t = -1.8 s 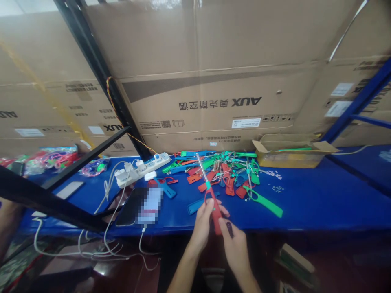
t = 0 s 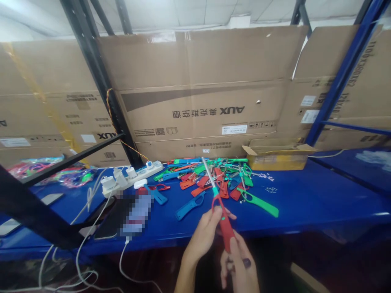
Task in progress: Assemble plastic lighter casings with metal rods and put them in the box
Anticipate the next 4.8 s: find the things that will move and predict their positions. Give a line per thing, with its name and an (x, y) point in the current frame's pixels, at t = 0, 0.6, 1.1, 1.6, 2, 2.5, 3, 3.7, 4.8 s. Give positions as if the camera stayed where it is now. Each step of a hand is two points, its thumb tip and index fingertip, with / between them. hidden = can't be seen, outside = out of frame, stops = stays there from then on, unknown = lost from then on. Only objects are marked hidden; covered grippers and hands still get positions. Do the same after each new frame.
red lighter with metal rod: (223, 218) hidden hidden (280, 149) stops
blue plastic casing half: hidden hidden hidden hidden hidden hidden (206, 169) (216, 200) (217, 201)
small dark screwdriver: (244, 264) (278, 183) (294, 144) (241, 158) (235, 166) (233, 166) (226, 171) (217, 193) hidden
left hand: (220, 205)/(232, 214) (228, 215)/(231, 211) (212, 197)/(219, 201) (199, 202)/(201, 196) (188, 165)/(188, 167) (185, 169)/(184, 168) (206, 166)/(203, 164) (201, 163)/(201, 170) (210, 166)/(211, 170)

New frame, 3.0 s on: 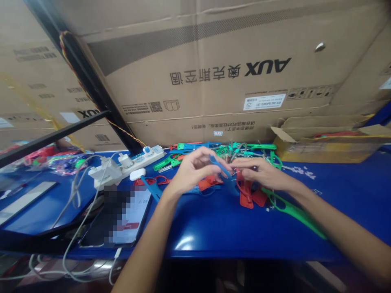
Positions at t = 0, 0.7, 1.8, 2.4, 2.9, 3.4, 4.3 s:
blue plastic casing half: (222, 169) (235, 211) stops
metal rod with green collar and wires: hidden hidden hidden (248, 141) (250, 140) (241, 145) (259, 135)
small dark screwdriver: (252, 168) (234, 196) hidden hidden hidden hidden hidden
left hand: (222, 166)/(217, 161) (212, 154)/(211, 163) (225, 158)/(225, 162) (237, 160)/(244, 165) (235, 157)/(239, 167) (243, 163)/(243, 173) (239, 156)/(241, 177)
right hand: (236, 173)/(225, 172) (223, 207)/(226, 207) (250, 159)/(241, 155) (254, 152)/(244, 145) (255, 151)/(244, 142) (248, 160)/(236, 154) (248, 146)/(249, 157)

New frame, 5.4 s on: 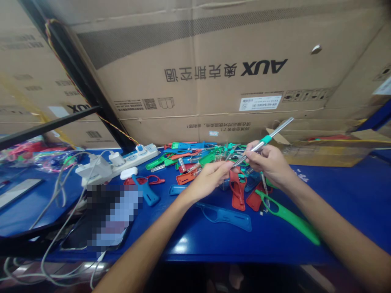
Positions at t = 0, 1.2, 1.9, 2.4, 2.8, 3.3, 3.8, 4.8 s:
metal rod with green collar and wires: (266, 140) (266, 142) (253, 152) (249, 159) (255, 151) (260, 148) (261, 147) (257, 149)
left hand: (235, 163)/(237, 176) (229, 156)/(234, 164) (231, 156)/(233, 174) (230, 159)/(235, 178) (232, 158)/(228, 169) (230, 158)/(232, 170) (231, 160)/(231, 159) (230, 162)/(227, 156)
right hand: (243, 151)/(246, 152) (249, 145)/(243, 151) (234, 157)/(230, 161) (229, 164)/(231, 174) (236, 156)/(231, 161) (241, 152)/(235, 158) (242, 150)/(236, 155) (237, 152)/(234, 157)

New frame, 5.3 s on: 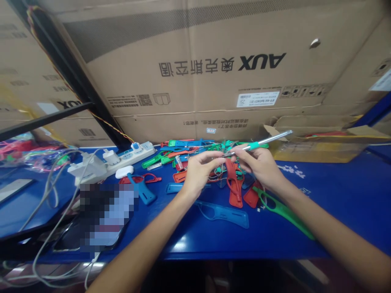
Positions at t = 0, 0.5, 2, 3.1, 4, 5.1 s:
metal rod with green collar and wires: (254, 146) (254, 146) (241, 151) (231, 139) (220, 164) (184, 209)
left hand: (226, 159)/(223, 155) (226, 159)/(229, 158) (231, 162)/(232, 161) (228, 157)/(235, 157) (218, 167)/(226, 156) (196, 214)/(205, 206)
right hand: (234, 149)/(232, 157) (235, 149)/(232, 157) (227, 159)/(227, 157) (227, 158)/(222, 153) (224, 168)/(220, 161) (228, 220)/(226, 214)

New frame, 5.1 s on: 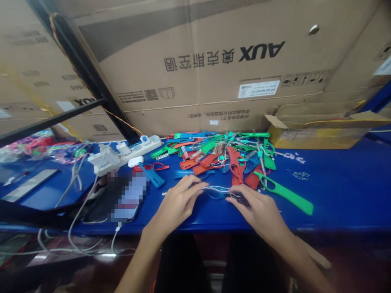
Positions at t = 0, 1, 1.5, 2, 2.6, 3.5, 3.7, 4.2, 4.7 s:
blue plastic casing half: (221, 194) (220, 199) (218, 200) stops
metal rod with green collar and wires: (191, 190) (189, 196) (188, 197) (188, 197) (186, 198) stops
left hand: (201, 193)/(210, 186) (199, 196)/(205, 196) (199, 196)/(202, 198) (196, 196)/(199, 198) (198, 200)/(206, 194) (198, 200)/(202, 200) (198, 200)/(202, 201) (199, 201)/(203, 199) (208, 202)/(210, 193)
right hand: (230, 198)/(229, 193) (230, 202)/(223, 200) (229, 200)/(224, 198) (228, 203)/(222, 202) (228, 201)/(221, 194) (228, 202)/(219, 203) (229, 203)/(221, 202) (229, 203)/(220, 203) (229, 201)/(221, 195)

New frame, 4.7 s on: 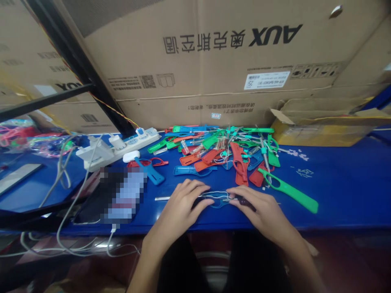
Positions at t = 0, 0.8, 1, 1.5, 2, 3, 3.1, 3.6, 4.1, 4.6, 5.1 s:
metal rod with green collar and wires: (185, 197) (177, 203) (177, 204) (176, 205) (176, 204) (176, 202) (176, 202) (174, 206) stops
left hand: (212, 201)/(213, 191) (215, 195)/(216, 198) (215, 197)/(216, 199) (215, 197)/(218, 195) (213, 196)/(215, 200) (223, 208)/(228, 202) (224, 209)/(228, 204) (223, 209)/(229, 205) (223, 210)/(229, 206) (223, 208)/(228, 205) (224, 212)/(232, 211)
right hand: (234, 200)/(226, 193) (231, 203)/(223, 197) (231, 203)/(225, 201) (232, 204)/(227, 204) (231, 204)/(231, 204) (234, 207)/(231, 207) (234, 207)/(232, 208) (233, 206)/(231, 208) (230, 207)/(229, 208) (231, 203)/(232, 204) (228, 208)/(232, 209)

